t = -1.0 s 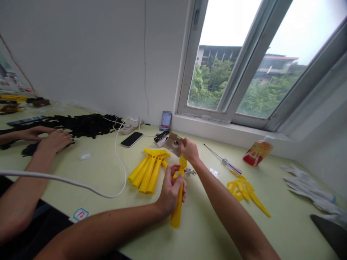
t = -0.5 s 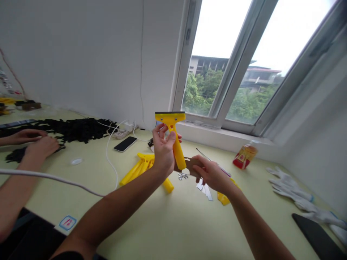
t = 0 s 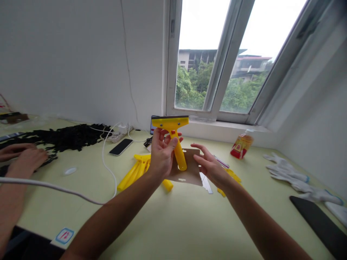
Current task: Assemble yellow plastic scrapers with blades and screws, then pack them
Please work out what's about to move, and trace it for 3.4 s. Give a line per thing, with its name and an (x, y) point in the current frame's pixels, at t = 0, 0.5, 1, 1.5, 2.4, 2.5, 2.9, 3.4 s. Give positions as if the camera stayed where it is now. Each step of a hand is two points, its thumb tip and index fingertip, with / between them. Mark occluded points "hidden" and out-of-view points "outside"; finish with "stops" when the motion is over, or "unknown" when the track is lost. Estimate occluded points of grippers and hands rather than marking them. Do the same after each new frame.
assembled yellow scraper: (176, 142) (169, 139) (168, 136) (171, 139) (186, 149) (188, 152) (199, 183) (185, 155)
black and brown cardboard sleeve: (187, 168) (182, 165) (178, 164) (181, 164) (185, 164) (187, 166) (196, 158) (176, 136)
left hand: (181, 136)/(169, 129) (169, 130)/(159, 125) (171, 130)/(159, 122) (173, 128)/(168, 118) (190, 148)/(191, 142) (191, 151)/(194, 144) (185, 154)/(192, 130) (175, 135)/(174, 129)
right hand: (194, 154)/(191, 146) (185, 179)/(186, 144) (185, 169)/(187, 147) (189, 163)/(189, 156) (192, 164)/(191, 143) (194, 165)/(191, 143) (199, 154)/(205, 137) (213, 142)/(216, 135)

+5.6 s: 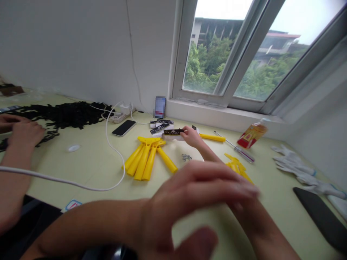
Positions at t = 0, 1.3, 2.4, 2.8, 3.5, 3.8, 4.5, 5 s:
black and brown cardboard sleeve: (173, 134) (177, 136) (177, 143) stops
yellow scraper body: (143, 160) (145, 159) (184, 176) (185, 177) (197, 194) (197, 193) (196, 196) (194, 206)
metal scraper blade: hidden hidden hidden (208, 159) (225, 167) (226, 165) (216, 174) (213, 175)
left hand: (194, 197)/(209, 170) (151, 153)/(150, 146) (188, 166)/(191, 167) (187, 168)/(191, 169) (202, 188)/(205, 190) (203, 186)/(205, 190) (203, 188)/(205, 193) (201, 192)/(202, 192)
right hand: (181, 132)/(181, 132) (189, 140)/(186, 134) (211, 160)/(210, 152) (208, 160)/(206, 148) (221, 162)/(215, 130) (217, 160)/(211, 130) (206, 166)/(198, 145) (204, 168)/(196, 147)

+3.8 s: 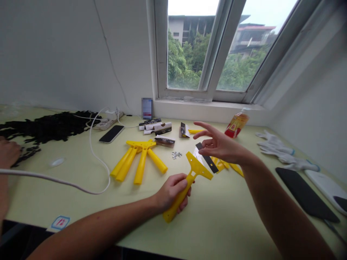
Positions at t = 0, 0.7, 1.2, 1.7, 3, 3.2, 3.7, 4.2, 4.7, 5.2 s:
yellow scraper body: (184, 188) (183, 191) (182, 201) (169, 203) (166, 202) (166, 202) (167, 201) stops
metal scraper blade: (207, 157) (202, 167) (198, 168) (186, 175) (180, 169) stops
left hand: (189, 181)/(193, 184) (189, 182)/(193, 186) (187, 186)/(189, 187) (184, 172)/(183, 185) (178, 165)/(179, 185) (179, 164)/(179, 184) (178, 164)/(180, 182) stops
right hand: (199, 153)/(192, 126) (191, 160)/(184, 141) (188, 163)/(181, 144) (178, 166)/(172, 153) (194, 152)/(190, 151) (195, 151)/(191, 150) (184, 154)/(181, 153) (182, 156)/(179, 156) (181, 155)/(180, 158) (199, 147)/(197, 147)

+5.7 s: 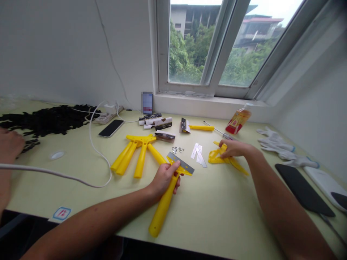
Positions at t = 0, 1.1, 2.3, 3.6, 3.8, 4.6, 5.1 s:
yellow plastic clamp plate: (219, 152) (188, 155) (179, 165) (183, 169) (184, 170) (185, 173) (184, 170)
left hand: (180, 160)/(180, 175) (186, 167)/(181, 175) (180, 161)/(178, 175) (185, 164)/(180, 184) (186, 165)/(181, 185) (187, 166)/(180, 185) (187, 167)/(184, 180)
right hand: (222, 157)/(219, 148) (188, 158)/(184, 152) (185, 154)/(182, 153) (176, 165)/(172, 154) (177, 166)/(170, 154) (180, 164)/(176, 162) (182, 164)/(174, 151)

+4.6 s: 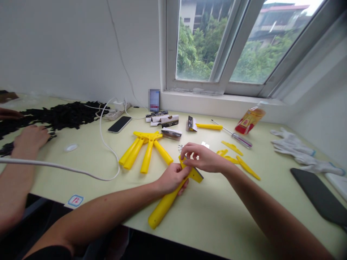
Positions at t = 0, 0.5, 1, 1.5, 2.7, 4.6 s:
yellow scraper body: (172, 194) (172, 191) (182, 163) (161, 157) (167, 169) (166, 172)
yellow plastic clamp plate: (191, 170) (191, 167) (191, 158) hidden hidden hidden
purple-handled screwdriver: (233, 135) (233, 135) (233, 135) (233, 135) (233, 135) (251, 125)
left hand: (194, 164)/(186, 182) (194, 165)/(190, 177) (186, 168)/(189, 151) (177, 145)/(173, 135) (181, 151)/(178, 157) (180, 150)/(174, 159)
right hand: (186, 162)/(183, 159) (188, 162)/(180, 149) (189, 152)/(186, 138) (191, 144)/(188, 144) (186, 147)/(188, 149) (261, 118)/(267, 117)

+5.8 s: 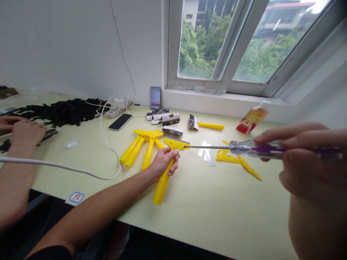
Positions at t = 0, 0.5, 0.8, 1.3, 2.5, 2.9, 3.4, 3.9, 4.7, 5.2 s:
yellow scraper body: (165, 171) (165, 168) (165, 166) (165, 165) (164, 162) (163, 161) (163, 162) (163, 160) (166, 164) (165, 160)
purple-handled screwdriver: (235, 148) (231, 140) (229, 140) (228, 136) (222, 134) (219, 132) (220, 131) (219, 131) (233, 128) (243, 131)
left hand: (182, 150)/(176, 158) (179, 147)/(174, 154) (177, 144)/(172, 151) (176, 143)/(171, 150) (174, 141)/(168, 147) (174, 141)/(167, 146) (174, 140)/(168, 146) (173, 140)/(167, 146) (179, 142)/(173, 148) (166, 142)/(171, 144)
right hand: (272, 147)/(271, 150) (261, 139)/(274, 117) (260, 135)/(261, 116) (251, 135)/(259, 107) (238, 129)/(240, 123) (233, 134)/(234, 116) (236, 132)/(234, 119) (232, 132)/(233, 117) (248, 133)/(246, 122) (252, 133)/(252, 129)

